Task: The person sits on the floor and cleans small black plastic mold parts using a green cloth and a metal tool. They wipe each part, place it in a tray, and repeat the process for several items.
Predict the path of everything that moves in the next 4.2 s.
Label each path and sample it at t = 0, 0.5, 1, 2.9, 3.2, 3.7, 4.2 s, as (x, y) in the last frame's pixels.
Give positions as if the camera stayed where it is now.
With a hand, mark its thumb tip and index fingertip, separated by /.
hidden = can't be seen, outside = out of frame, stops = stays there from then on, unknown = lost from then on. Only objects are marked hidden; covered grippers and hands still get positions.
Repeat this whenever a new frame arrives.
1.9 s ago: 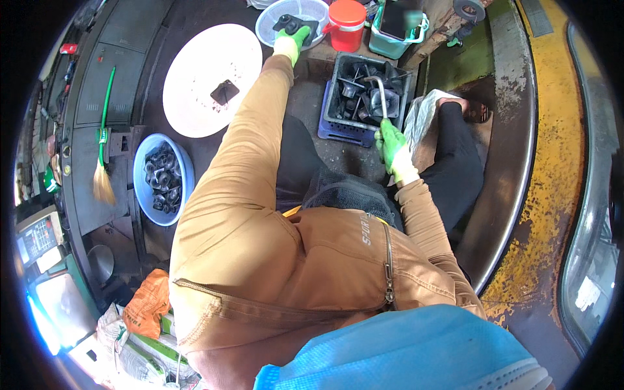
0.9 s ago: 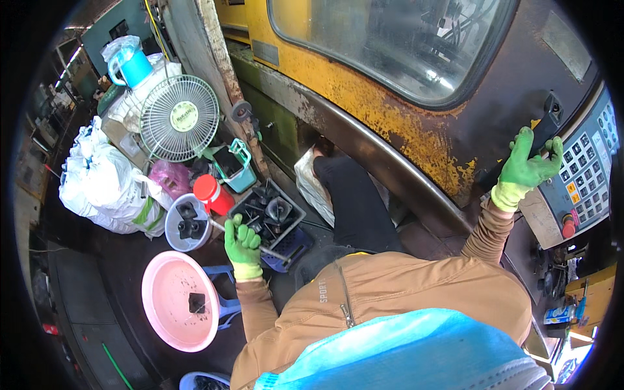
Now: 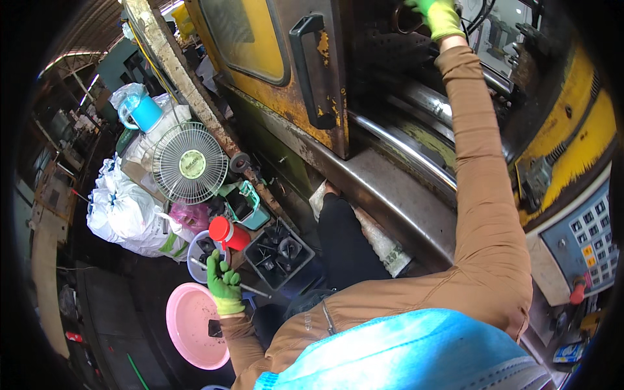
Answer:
bent metal rod tool: (230, 281) (233, 282) (233, 218) (282, 293) (279, 294) stops
yellow sliding machine door with window: (265, 57) (265, 57) (265, 57) (359, 113) (380, 124) (399, 130) (399, 130)
black plastic horn-shaped part with stem: hidden hidden outside (213, 327) stops
left hand: (208, 260)/(216, 252) (213, 258)/(222, 254) (248, 215)/(259, 215) (260, 281)/(268, 277) (266, 282)/(273, 279) (266, 286)/(273, 285) (267, 285)/(273, 285)
right hand: outside (453, 15)/(458, 16) (454, 6)/(451, 9) (350, 82)/(372, 64) (399, 95)/(411, 82) (428, 105)/(423, 99) (431, 103)/(425, 97)

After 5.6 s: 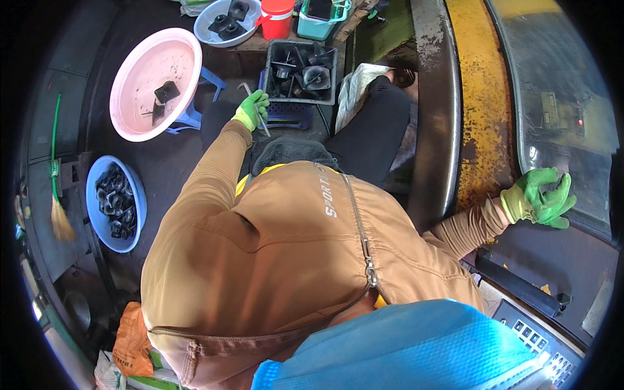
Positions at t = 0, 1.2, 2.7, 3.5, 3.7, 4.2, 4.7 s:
bent metal rod tool: (255, 108) (258, 111) (315, 65) (289, 81) (283, 87) (285, 90) (287, 91)
left hand: (260, 90)/(266, 96) (257, 89)/(266, 91) (260, 78)/(262, 80) (280, 96)/(274, 82) stops
right hand: (556, 176)/(563, 173) (558, 182)/(566, 180) (316, 80)/(312, 82) (299, 107)/(302, 106) (297, 107)/(302, 109) (295, 111)/(300, 113) (299, 111)/(303, 115)

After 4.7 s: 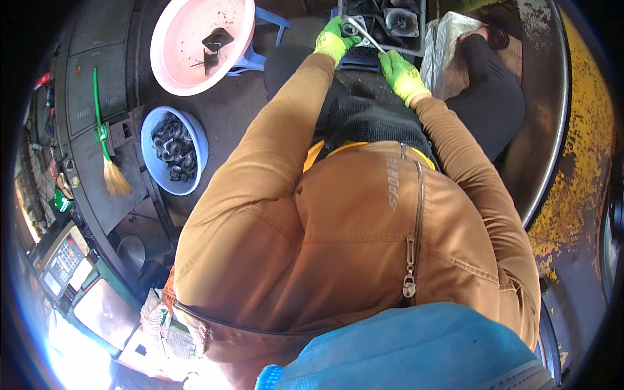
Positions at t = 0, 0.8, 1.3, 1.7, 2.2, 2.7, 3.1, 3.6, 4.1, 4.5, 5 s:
bent metal rod tool: (367, 35) (370, 38) (373, 37) (372, 44) (450, 12) (475, 19) (461, 23) (369, 28) (375, 20) (372, 40) (372, 41)
black plastic horn-shaped part: (351, 30) (354, 31) (354, 32) (356, 31) outside hidden hidden hidden hidden hidden hidden
black plastic horn-shaped part: (401, 22) (401, 22) (401, 22) (401, 22) (401, 22) (401, 22) (391, 29) (350, 28) stops
left hand: (360, 42)/(350, 25) (360, 43)/(349, 27) (364, 44)/(351, 27) (361, 43)/(351, 25) outside (366, 12)/(368, 11) (374, 22)/(379, 16) (335, 34)/(334, 34) (357, 39)/(352, 23) stops
right hand: (382, 60)/(386, 63) (384, 58)/(389, 60) (387, 58)/(394, 63) (387, 59)/(393, 64) (445, 42)/(436, 46) (466, 38)/(453, 45) (457, 36)/(445, 45) (382, 47)/(384, 56) (385, 51)/(388, 54) (382, 54)/(388, 61) (382, 57)/(389, 62)

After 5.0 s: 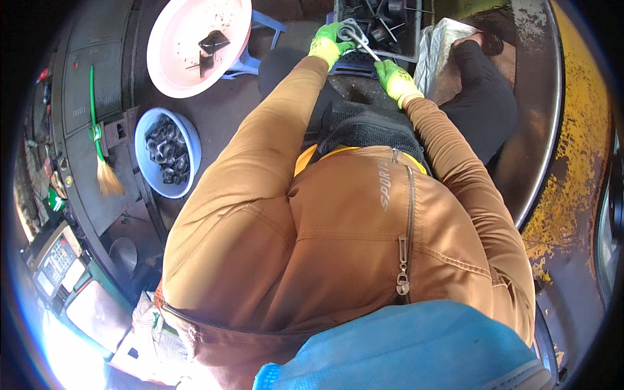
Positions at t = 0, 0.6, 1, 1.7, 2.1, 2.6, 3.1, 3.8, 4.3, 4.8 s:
bent metal rod tool: (367, 47) (368, 39) (365, 44) (433, 22) (466, 33) (444, 29) (372, 48) (376, 44) (364, 38) (364, 43)
black plastic horn-shaped part: hidden hidden hidden hidden (386, 31) (392, 30) (353, 35) (359, 32) (345, 33) (348, 33)
left hand: (351, 46)/(347, 30) (353, 46)/(347, 31) (351, 49)/(348, 32) (329, 3)/(316, 3) (364, 22)/(354, 24) (370, 32)/(370, 27) (345, 55)/(348, 53) (364, 48)/(356, 22) (349, 45)/(343, 30) (350, 44)/(345, 29)
right hand: (376, 63)/(383, 68) (378, 65)/(384, 69) (377, 63)/(382, 68) (427, 65)/(425, 59) (459, 58)/(447, 67) (439, 55)/(428, 67) (383, 64)/(387, 71) (385, 63)/(389, 69) (376, 61)/(381, 65) (377, 61)/(384, 66)

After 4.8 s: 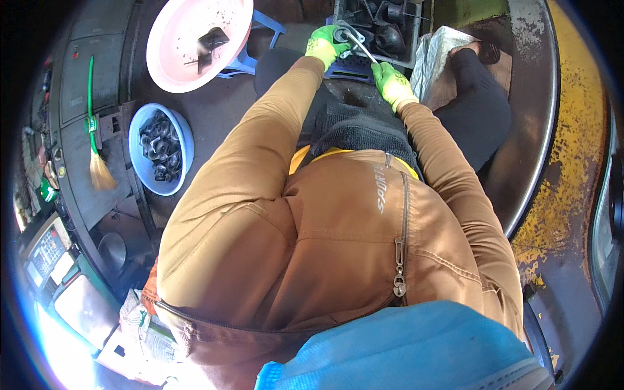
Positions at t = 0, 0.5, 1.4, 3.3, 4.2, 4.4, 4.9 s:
bent metal rod tool: (362, 47) (359, 47) (362, 53) (460, 37) (358, 54) (359, 35) (360, 46)
black plastic horn-shaped part: (389, 40) (389, 40) (389, 40) (389, 40) (342, 41) stops
left hand: (348, 47)/(343, 33) (349, 47)/(343, 32) (349, 47)/(343, 34) (375, 35)/(372, 36) (349, 49)/(341, 33) stops
right hand: (373, 65)/(380, 70) (369, 65)/(375, 70) (373, 65)/(378, 70) (452, 61)/(441, 71) (370, 68)/(375, 72) stops

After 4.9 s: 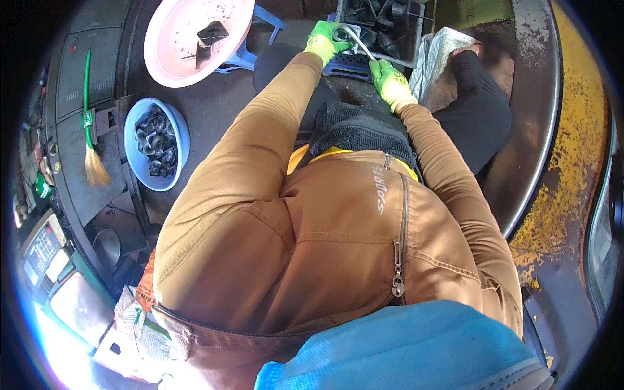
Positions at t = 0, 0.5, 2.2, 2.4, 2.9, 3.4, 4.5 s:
bent metal rod tool: (362, 44) (358, 45) (464, 44) (454, 44) (415, 34) (363, 49) (364, 42)
black plastic horn-shaped part: hidden hidden hidden (365, 9) (349, 27) (348, 31) (346, 34)
left hand: (352, 47)/(346, 33) (350, 46)/(342, 33) (364, 4)/(359, 3) (373, 9)/(358, 10) (333, 25)/(336, 26) (348, 45)/(342, 21) (350, 46)/(348, 31)
right hand: (370, 63)/(376, 67) (370, 65)/(376, 71) (457, 70)/(444, 78) (447, 69)/(435, 77) (419, 60)/(408, 68) (373, 66)/(379, 71) (373, 64)/(377, 68)

